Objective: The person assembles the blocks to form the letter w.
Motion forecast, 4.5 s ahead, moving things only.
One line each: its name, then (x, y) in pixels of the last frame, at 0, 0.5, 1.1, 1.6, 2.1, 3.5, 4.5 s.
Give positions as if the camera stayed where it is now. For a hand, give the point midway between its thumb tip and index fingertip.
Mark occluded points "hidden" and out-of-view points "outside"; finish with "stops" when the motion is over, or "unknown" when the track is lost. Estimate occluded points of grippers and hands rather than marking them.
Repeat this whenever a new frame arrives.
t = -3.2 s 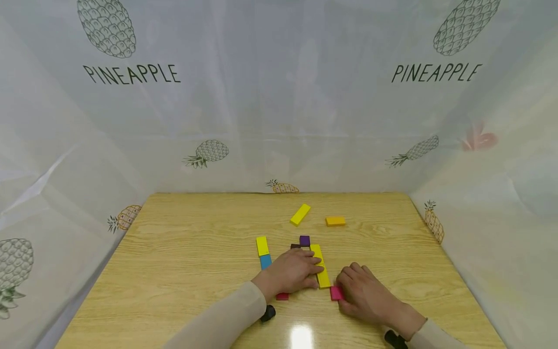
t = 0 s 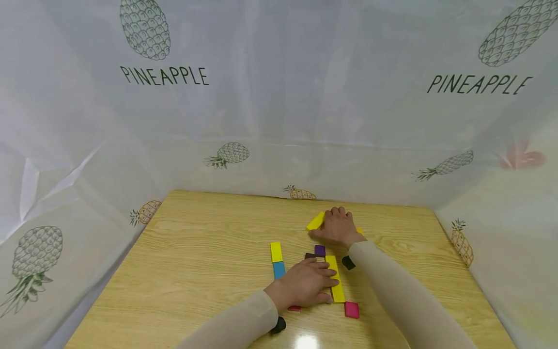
medium yellow rectangular block: (316, 221) (322, 220) (343, 239) (360, 260) (369, 273) (366, 285) (365, 286)
right hand: (322, 227) (328, 225) (350, 244) (366, 265) (375, 277) (370, 291) (368, 292)

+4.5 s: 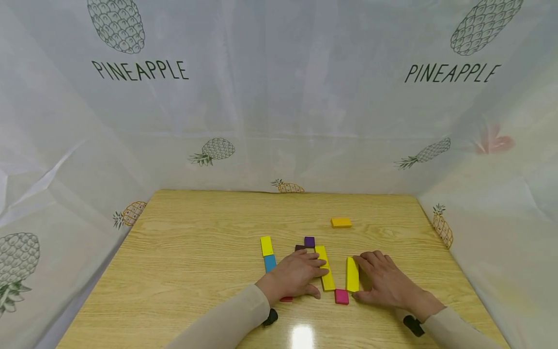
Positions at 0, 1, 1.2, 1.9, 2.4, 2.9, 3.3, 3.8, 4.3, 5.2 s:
orange rectangular block: (341, 223) (341, 223) (341, 223) (341, 229) (336, 238) (338, 239) (346, 237) (351, 242) (353, 247) hidden
right hand: (356, 280) (350, 233) (348, 226) (351, 237) (343, 240) (342, 243) (352, 241) (358, 244) (359, 250) unknown

